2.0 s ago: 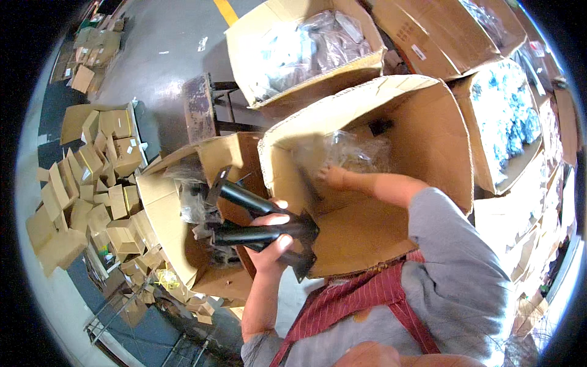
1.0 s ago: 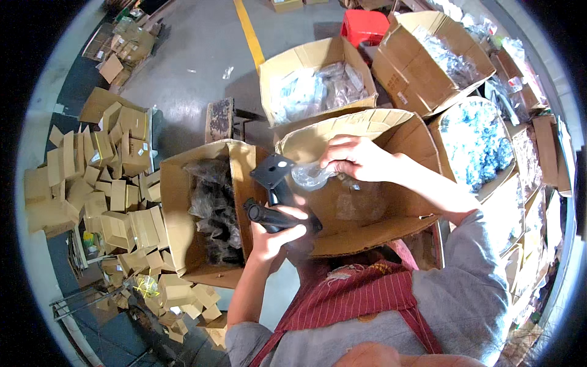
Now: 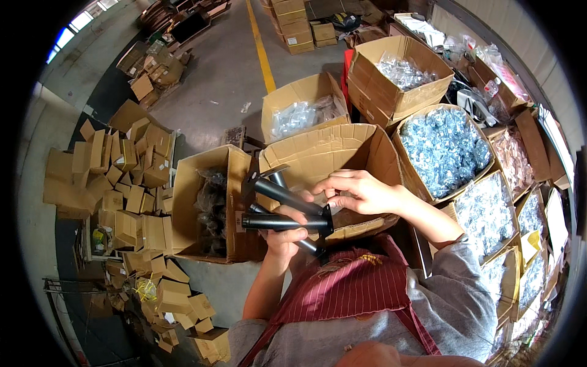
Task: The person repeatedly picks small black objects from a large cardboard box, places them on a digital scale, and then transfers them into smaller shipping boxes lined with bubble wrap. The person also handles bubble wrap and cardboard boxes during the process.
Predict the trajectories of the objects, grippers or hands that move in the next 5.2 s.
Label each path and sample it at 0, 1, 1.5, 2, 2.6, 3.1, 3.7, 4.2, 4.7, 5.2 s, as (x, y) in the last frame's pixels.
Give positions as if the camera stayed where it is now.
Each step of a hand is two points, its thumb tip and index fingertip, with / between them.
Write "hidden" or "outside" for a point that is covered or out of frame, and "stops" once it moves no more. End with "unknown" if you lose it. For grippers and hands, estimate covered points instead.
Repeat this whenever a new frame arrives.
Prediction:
black metal legs with mounting plates: (283, 209) (312, 190) (305, 179) (307, 193) (325, 212) (344, 194) (370, 226) (318, 169) (320, 198) (337, 193)
black metal legs with mounting plates: (307, 244) (319, 214) (318, 216) (324, 203) (353, 206) (368, 218) (391, 233) (418, 208) (399, 245) (405, 239)
clear plastic bag: (323, 200) (285, 193) (277, 191) (323, 157) (361, 160) (370, 203) (396, 228) (425, 205) (402, 246) (407, 239)
left hand: (300, 236)/(300, 222) (326, 195)/(318, 180) (323, 192)/(316, 188) (332, 202)/(328, 191) (349, 217)/(349, 203) (358, 217)/(354, 216) (367, 248)/(361, 241) (323, 187)/(316, 184) (322, 209)/(316, 207) (334, 204)/(333, 204)
right hand: (333, 204)/(320, 192) (325, 187)/(320, 184) (317, 181)/(312, 191) (329, 183)/(328, 179) (355, 181)/(348, 181) (362, 233)/(360, 226) (371, 245)/(370, 243) (400, 210)/(400, 196) (392, 219)/(413, 214) (391, 220)/(392, 218)

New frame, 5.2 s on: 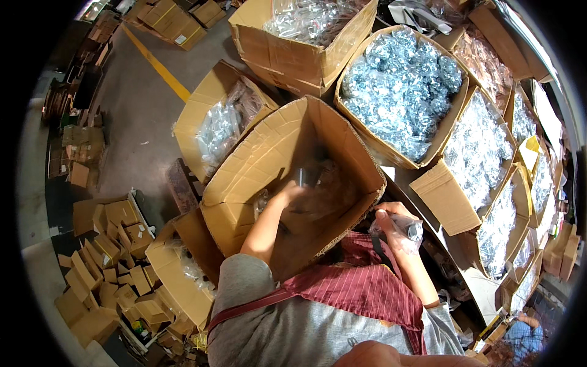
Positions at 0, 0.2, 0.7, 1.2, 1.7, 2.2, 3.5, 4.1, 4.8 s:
black metal legs with mounting plates: (304, 178) (308, 182) (292, 174) (188, 231) (191, 264) (195, 267) (198, 268) (199, 269) (198, 259)
black metal legs with mounting plates: (402, 229) (399, 211) (367, 141) (272, 177) (271, 191) (285, 208) (304, 219) (294, 204) (257, 193)
clear plastic bag: (405, 229) (402, 212) (367, 131) (266, 164) (267, 188) (284, 208) (304, 221) (287, 208) (243, 187)
left hand: (308, 191)/(307, 191) (313, 192)/(317, 191) (298, 195)/(301, 190) (199, 219)/(201, 214) (199, 253)/(200, 246) (206, 261)/(205, 254) (206, 260)/(202, 249) (208, 260)/(201, 250) (215, 250)/(212, 243)
right hand: (377, 214)/(378, 210) (379, 210)/(378, 204) (345, 146)/(341, 136) (264, 187)/(264, 177) (274, 198)/(276, 194) (297, 213)/(287, 208) (312, 231)/(308, 227) (296, 213)/(292, 213) (252, 199)/(241, 188)

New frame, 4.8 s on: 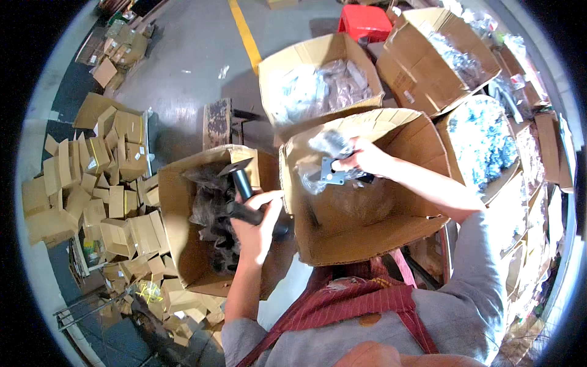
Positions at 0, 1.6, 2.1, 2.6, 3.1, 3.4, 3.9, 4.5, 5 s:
black metal legs with mounting plates: (249, 204) (473, 295) (468, 288) (442, 268) (446, 270) (443, 256) (450, 256) (447, 261) (501, 328)
black metal legs with mounting plates: (341, 165) (500, 349) (500, 317) (495, 318) stops
clear plastic bag: (330, 151) (501, 350) (500, 315) stops
clear plastic bag: hidden hidden hidden hidden hidden hidden (357, 194) (380, 186) (474, 286)
left hand: (279, 201)/(279, 193) (480, 293)/(484, 279) (477, 286)/(479, 272) (453, 262)/(450, 254) (434, 298)/(439, 276) (405, 279)/(431, 276) (354, 206)/(351, 205) (375, 195)/(377, 190) (475, 281)/(484, 284)
right hand: (335, 168)/(325, 152) (500, 347)/(502, 350) (498, 318)/(502, 318) (507, 312)/(515, 308) (457, 286)/(439, 255) (455, 260)/(433, 245) (468, 251)/(453, 243) (460, 255)/(446, 248) (501, 335)/(504, 310)

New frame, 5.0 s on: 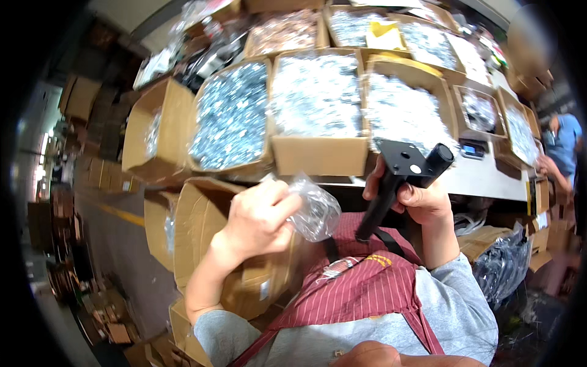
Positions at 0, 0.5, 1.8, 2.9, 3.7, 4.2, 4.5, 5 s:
black metal legs with mounting plates: (402, 182) (498, 196) (537, 121) (498, 170) (489, 182) (481, 188) (490, 170) (491, 112)
clear plastic bag: (310, 209) (469, 206) (481, 139) (495, 150) (485, 164) (473, 179) (483, 159) (487, 106)
left hand: (285, 218)/(291, 208) (472, 202)/(475, 194) (489, 132)/(491, 129) (494, 146)/(495, 142) (485, 196)/(484, 196) (480, 202)/(479, 201) (491, 179)/(486, 181) (489, 113)/(489, 96)
right hand: (405, 195)/(376, 164) (494, 208)/(494, 180) (550, 117)/(528, 111) (498, 159)/(495, 160) (495, 192)/(494, 193) (487, 191)/(482, 184) (496, 186)/(494, 174) (495, 156)/(494, 151)

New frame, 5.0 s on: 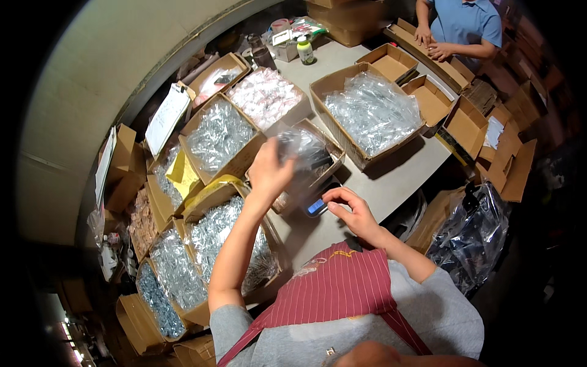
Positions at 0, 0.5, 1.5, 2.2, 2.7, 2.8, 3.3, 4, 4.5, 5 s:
black metal legs with mounting plates: (298, 156) (307, 158) (274, 159) (249, 165) (257, 161) (258, 162) (254, 163) (243, 164) (195, 210) (221, 261)
black metal legs with mounting plates: (310, 158) (311, 158) (278, 171) (257, 174) (264, 171) (266, 172) (262, 173) (255, 172) (208, 212) (242, 262)
clear plastic bag: (305, 150) (310, 152) (277, 168) (260, 171) (270, 169) (270, 169) (264, 169) (259, 168) (214, 208) (244, 257)
clear plastic bag: (293, 150) (304, 153) (273, 156) (252, 163) (263, 162) (264, 162) (258, 162) (248, 162) (199, 206) (227, 258)
left hand: (295, 161)/(281, 142) (303, 174)/(289, 158) (280, 151)/(278, 151) (251, 154)/(260, 148) (254, 150)/(261, 146) (255, 150)/(263, 147) (254, 153)/(263, 148) (236, 151)/(247, 146) (180, 196)/(192, 180) (203, 251)/(209, 234)
right hand: (330, 209)/(327, 201) (350, 216)/(347, 210) (348, 214)/(347, 203) (342, 234)/(339, 231) (569, 205)/(574, 186) unknown

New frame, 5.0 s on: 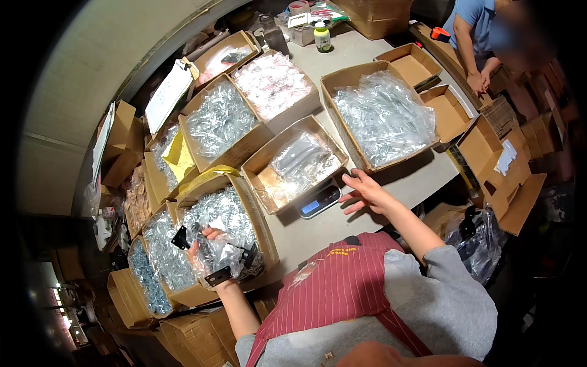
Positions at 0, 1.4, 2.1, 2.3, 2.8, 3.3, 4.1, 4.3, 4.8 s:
black metal legs with mounting plates: (209, 255) (228, 173) (371, 60) (399, 37) (419, 67) (417, 67) stops
black metal legs with mounting plates: (229, 259) (249, 185) (377, 71) (401, 44) (419, 71) stops
clear plastic bag: (231, 254) (252, 182) (383, 74) (405, 43) (423, 67) (420, 67) (411, 68) stops
clear plastic bag: (215, 252) (233, 175) (369, 67) (396, 41) (418, 64) (415, 65) (408, 65) stops
shallow cardboard tray: (295, 164) (442, 45) (459, 54) (465, 64) (473, 65) (443, 60) (290, 156) (296, 162) (292, 166)
small clear packets of hardware: (298, 165) (419, 56) (415, 70) (415, 70) (415, 70) (415, 70) (415, 70) (415, 70) hidden
left hand: (192, 245)/(199, 227) (198, 173)/(213, 166) (339, 66)/(342, 73) (383, 38)/(384, 46) (418, 82)/(401, 57) (317, 102)/(320, 99) (240, 189)/(233, 183) (243, 188)/(235, 181) (221, 208)/(214, 196)
right hand: (345, 177)/(353, 172) (436, 70)/(462, 60) (462, 85)/(474, 87) (467, 96)/(465, 93) (474, 100)/(468, 96) (472, 88)/(461, 81) (335, 148)/(328, 154) (342, 151)/(336, 156) (336, 207)/(336, 207)

